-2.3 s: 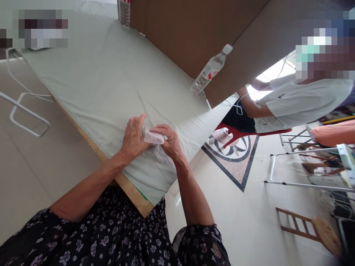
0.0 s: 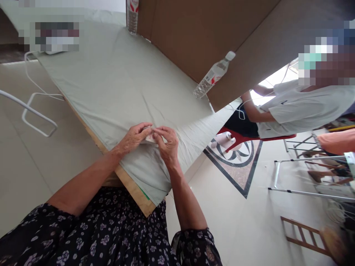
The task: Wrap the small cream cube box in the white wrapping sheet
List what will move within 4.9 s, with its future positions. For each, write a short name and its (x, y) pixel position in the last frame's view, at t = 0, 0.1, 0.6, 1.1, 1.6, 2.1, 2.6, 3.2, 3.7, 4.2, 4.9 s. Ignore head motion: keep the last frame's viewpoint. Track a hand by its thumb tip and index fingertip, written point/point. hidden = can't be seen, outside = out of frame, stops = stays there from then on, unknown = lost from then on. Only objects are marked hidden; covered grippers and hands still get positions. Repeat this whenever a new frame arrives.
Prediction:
small cream cube box: (151, 137) (150, 137) (151, 135) (148, 134) (151, 135) (155, 129) (153, 130) (154, 132) (152, 139) (156, 140) (154, 131)
white wrapping sheet: (151, 136) (150, 136) (151, 135) (148, 134) (151, 135) (155, 129) (153, 130) (155, 129) (158, 127) (157, 129) (158, 122)
left hand: (154, 128)/(153, 125) (154, 127)/(153, 126) (148, 129)/(151, 127) (149, 134)/(151, 125) (142, 141)/(144, 118) (147, 136)/(151, 114) (150, 134)/(149, 117) (151, 132)/(151, 118) (154, 133)/(154, 124) (150, 131)/(151, 123) (130, 118)/(129, 117)
right hand: (156, 132)/(151, 130) (155, 136)/(150, 131) (153, 140)/(148, 133) (149, 142)/(149, 131) (150, 143)/(163, 122) (151, 134)/(159, 119) (158, 130)/(157, 127) (162, 113)/(159, 115) (181, 95)/(178, 99) (166, 123)/(165, 127) (176, 118)/(177, 117)

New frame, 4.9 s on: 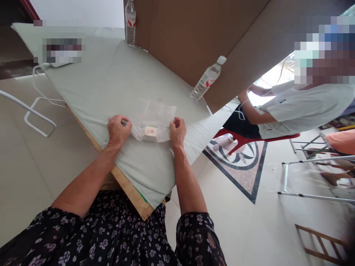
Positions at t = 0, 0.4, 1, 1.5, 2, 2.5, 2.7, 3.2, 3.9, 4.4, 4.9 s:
small cream cube box: (151, 133) (151, 133) (150, 133) (185, 134) (184, 132) (184, 133) (185, 132) (150, 133) stops
white wrapping sheet: (154, 124) (152, 123) (150, 130) (150, 130) (150, 130) (150, 130) (150, 130) (150, 130) (150, 130) (151, 123) (151, 123)
left hand: (128, 122)/(127, 121) (146, 131)/(147, 119) (141, 148)/(144, 132) (141, 148)/(143, 129) (140, 144)/(140, 125) (140, 145)/(140, 129) (141, 147)/(141, 128) (141, 146)/(142, 127) (138, 152)/(145, 143) (145, 138)/(146, 138) (147, 135)/(147, 136)
right hand: (173, 120)/(174, 119) (159, 127)/(161, 121) (150, 137)/(152, 125) (183, 135)/(190, 126) (152, 151)/(154, 139) (180, 134)/(191, 124) (177, 132)/(185, 124) (146, 138)/(148, 126) (153, 147)/(150, 149) (150, 129)/(148, 128) (153, 137)/(155, 137)

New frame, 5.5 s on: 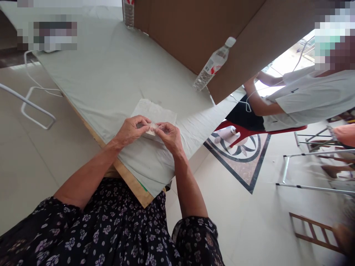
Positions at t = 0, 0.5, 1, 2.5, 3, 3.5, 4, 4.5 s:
white wrapping sheet: (154, 118) (154, 118) (153, 118) (162, 118) (160, 125) (159, 121) (157, 120) (153, 117)
left hand: (150, 126)/(146, 129) (151, 127)/(149, 127) (139, 123)/(140, 119) (146, 130)/(151, 132) (151, 131)/(152, 128) (152, 132)/(155, 129) (153, 131)/(155, 131) (151, 131)/(150, 123)
right hand: (153, 128)/(157, 132) (153, 134)/(150, 132) (146, 134)/(145, 128) (149, 135)/(149, 116) (167, 135)/(176, 129) (164, 133)/(172, 118) (157, 125)/(165, 112) (154, 137)/(153, 119)

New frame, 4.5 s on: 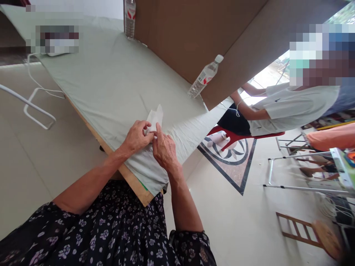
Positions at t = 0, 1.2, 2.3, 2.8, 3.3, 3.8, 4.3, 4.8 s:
white wrapping sheet: (155, 120) (154, 122) (152, 132) (153, 131) (152, 131) (153, 132) (151, 133) (149, 133)
right hand: (154, 139)/(153, 122) (154, 121)/(154, 120) (157, 127)/(154, 133) (157, 133)/(156, 129) (154, 130)/(151, 131) (157, 132)/(154, 132) (151, 136)/(152, 133) (155, 128)/(156, 124)

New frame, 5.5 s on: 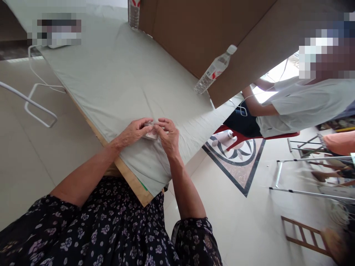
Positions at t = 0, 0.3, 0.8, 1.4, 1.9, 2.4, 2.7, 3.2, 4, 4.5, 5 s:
small cream cube box: (151, 132) (150, 134) (151, 128) (153, 127) (153, 127) (154, 124) (152, 125) (151, 124) (151, 132) stops
white wrapping sheet: (151, 132) (150, 133) (151, 128) (153, 127) (153, 127) (154, 124) (152, 125) (151, 124) (154, 123) (154, 122) (158, 121)
left hand: (153, 127)/(154, 121) (152, 125)/(155, 123) (146, 124)/(147, 114) (143, 123)/(144, 116) (147, 131)/(147, 116) (148, 131)/(148, 111) (148, 131)/(145, 113) (147, 130)/(148, 114) (153, 136)/(152, 114) (152, 133)/(153, 115) (150, 128)/(144, 121)
right hand: (155, 124)/(152, 126) (151, 136)/(149, 131) (152, 134)/(149, 124) (166, 130)/(169, 123) (164, 132)/(168, 124) (153, 131)/(159, 114) (152, 132)/(156, 118) (156, 125)/(154, 123) (162, 91)/(160, 94) (155, 116)/(158, 116) (171, 118)/(170, 121)

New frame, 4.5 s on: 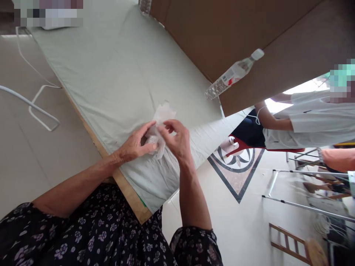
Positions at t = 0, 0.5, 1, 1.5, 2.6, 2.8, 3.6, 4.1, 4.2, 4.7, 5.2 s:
small cream cube box: (153, 143) (154, 144) (196, 139) (196, 139) (196, 139) (196, 139) (196, 139) (174, 131) (161, 130) (155, 131) (154, 131)
left hand: (156, 144)/(157, 123) (153, 137)/(148, 128) (132, 122)/(130, 124) (153, 134)/(151, 115) (151, 148)/(152, 126) (151, 147)/(152, 126) (143, 146)/(145, 126) stops
right hand: (161, 124)/(163, 124) (178, 127)/(175, 130) (183, 125)/(184, 124) (170, 138)/(171, 130) (192, 141)/(203, 132) (165, 141)/(169, 130) (189, 143)/(194, 135) (171, 134)/(175, 121) (160, 135)/(161, 121) (154, 137)/(150, 123) (153, 161)/(150, 154)

